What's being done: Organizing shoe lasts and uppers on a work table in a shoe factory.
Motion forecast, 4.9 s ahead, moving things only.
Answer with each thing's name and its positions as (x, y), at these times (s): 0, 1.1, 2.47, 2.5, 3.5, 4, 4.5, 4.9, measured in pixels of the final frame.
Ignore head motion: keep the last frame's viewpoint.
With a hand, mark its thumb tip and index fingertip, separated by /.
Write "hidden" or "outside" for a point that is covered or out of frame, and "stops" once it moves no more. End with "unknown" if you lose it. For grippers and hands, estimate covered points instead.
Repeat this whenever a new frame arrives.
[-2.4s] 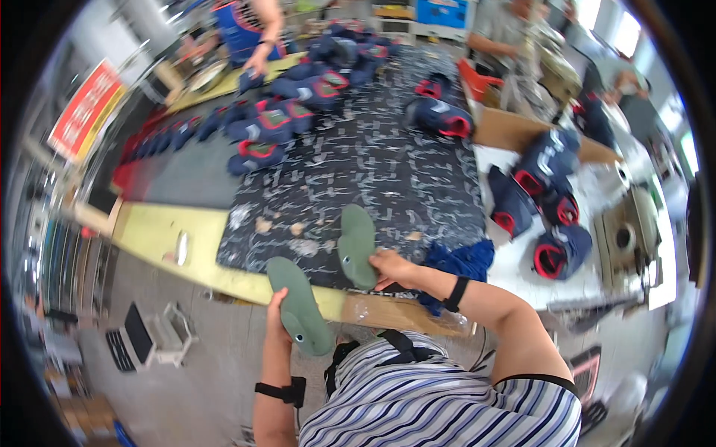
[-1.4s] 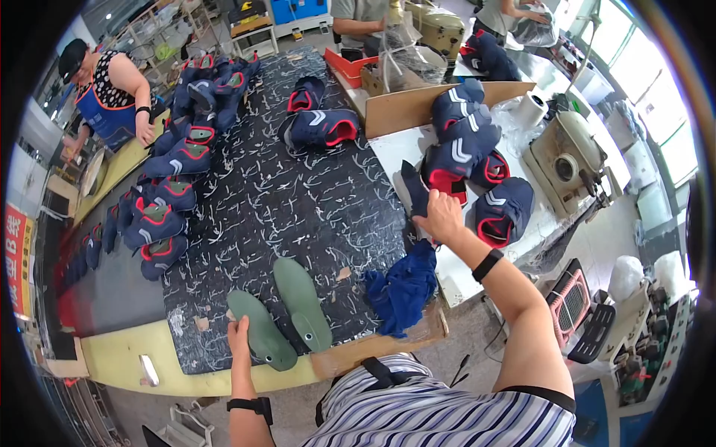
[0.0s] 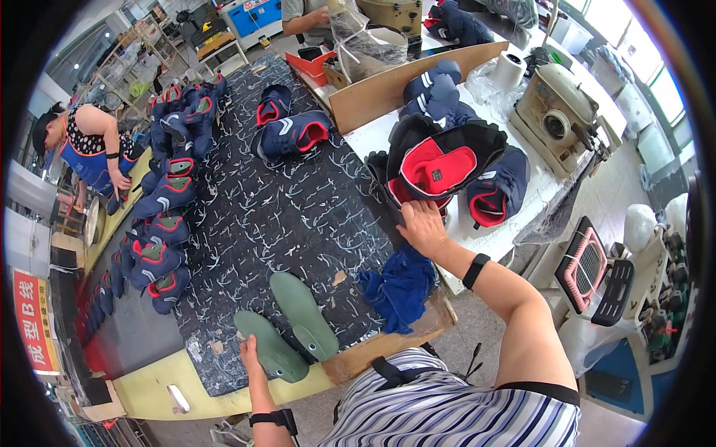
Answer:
green shoe last: (272, 346) (274, 346) (270, 347) (270, 347) (273, 344) (267, 344) (255, 328) (261, 337)
navy shoe upper with red and black lining: (443, 160) (455, 164) (464, 156) (465, 158) (466, 161) stops
right hand: (401, 228)/(406, 211) (409, 227)/(417, 212) (416, 196)/(421, 168) (416, 197)/(422, 169) (420, 199)/(424, 172) (430, 183)/(439, 156) (338, 322)/(309, 301) (318, 347)/(291, 337)

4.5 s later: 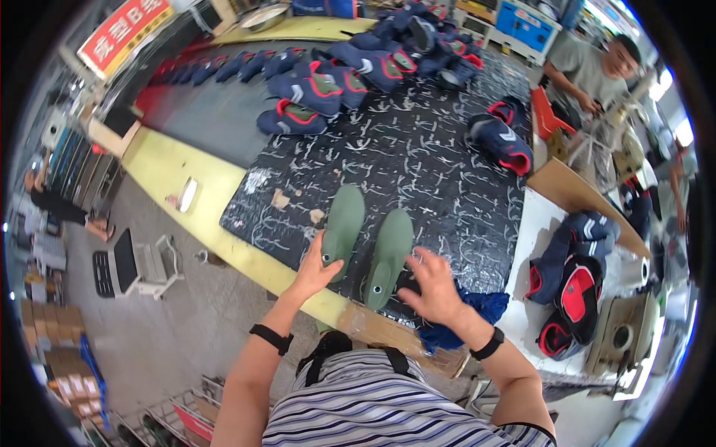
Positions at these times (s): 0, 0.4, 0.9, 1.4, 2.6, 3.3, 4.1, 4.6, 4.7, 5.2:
green shoe last: (388, 257) (388, 257) (374, 240) (374, 239) hidden hidden (383, 247) stops
left hand: (339, 266)/(321, 235) (326, 306)/(299, 279) (297, 353)/(276, 337) (279, 380)/(261, 370) outside outside outside/(193, 435) outside outside unknown
right hand: (406, 294)/(411, 260) (365, 293)/(358, 265) (383, 262)/(363, 245) (337, 259)/(335, 236) unknown

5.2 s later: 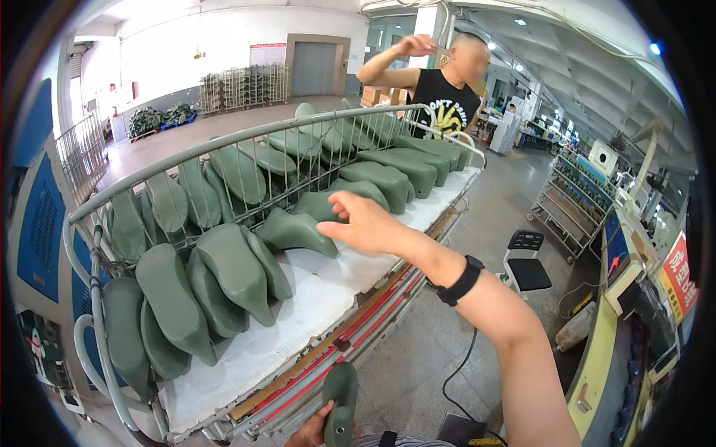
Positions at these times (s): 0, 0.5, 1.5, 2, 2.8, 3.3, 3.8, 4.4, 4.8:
green shoe last: (360, 390) (354, 393) (453, 426) outside hidden hidden hidden hidden hidden
green shoe last: (295, 232) (319, 236) outside hidden hidden hidden hidden hidden hidden
right hand: (320, 230)/(333, 201) (345, 240)/(357, 225) outside unknown

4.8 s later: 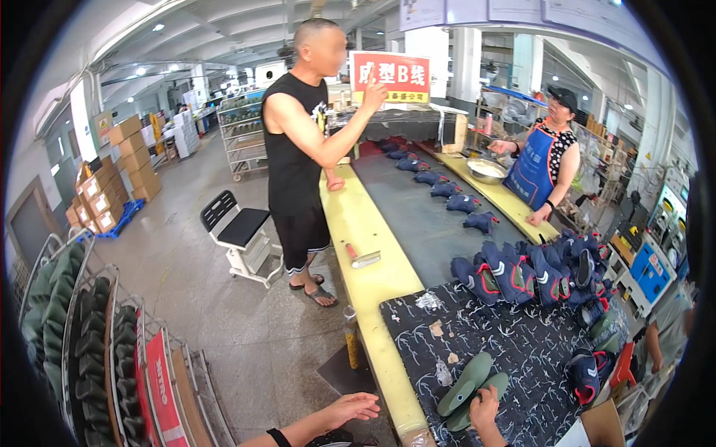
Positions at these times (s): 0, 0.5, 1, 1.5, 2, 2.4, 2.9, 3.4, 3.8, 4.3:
green shoe last: hidden hidden hidden (56, 377) (56, 377) (57, 379) (141, 373) (387, 393) (435, 362) (436, 364)
left hand: (371, 401)/(378, 401) (334, 406)/(342, 406) (297, 409)/(306, 406) (254, 397)/(264, 394) (187, 438)/(193, 431) outside/(177, 440) (157, 397)/(168, 389) (282, 411)/(297, 402) (305, 411)/(316, 403) (339, 413)/(347, 407)
right hand: (475, 400)/(478, 392) (476, 396)/(478, 391) (485, 394)/(486, 391) (358, 342)/(360, 323) (75, 373)/(68, 353) (62, 379)/(61, 375) (146, 353)/(158, 341) (412, 370)/(420, 366) (453, 350)/(460, 342) (478, 389)/(481, 382)

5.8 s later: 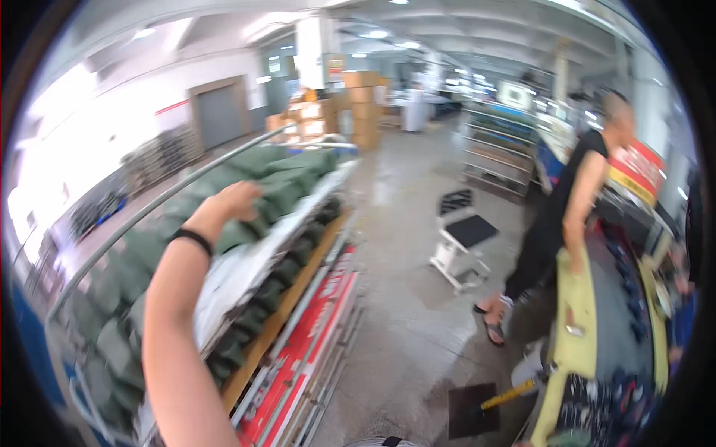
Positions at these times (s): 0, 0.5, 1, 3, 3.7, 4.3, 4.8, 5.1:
green shoe last: (241, 223) hidden hidden outside outside stops
right hand: (511, 446)/(512, 445) outside outside outside stops

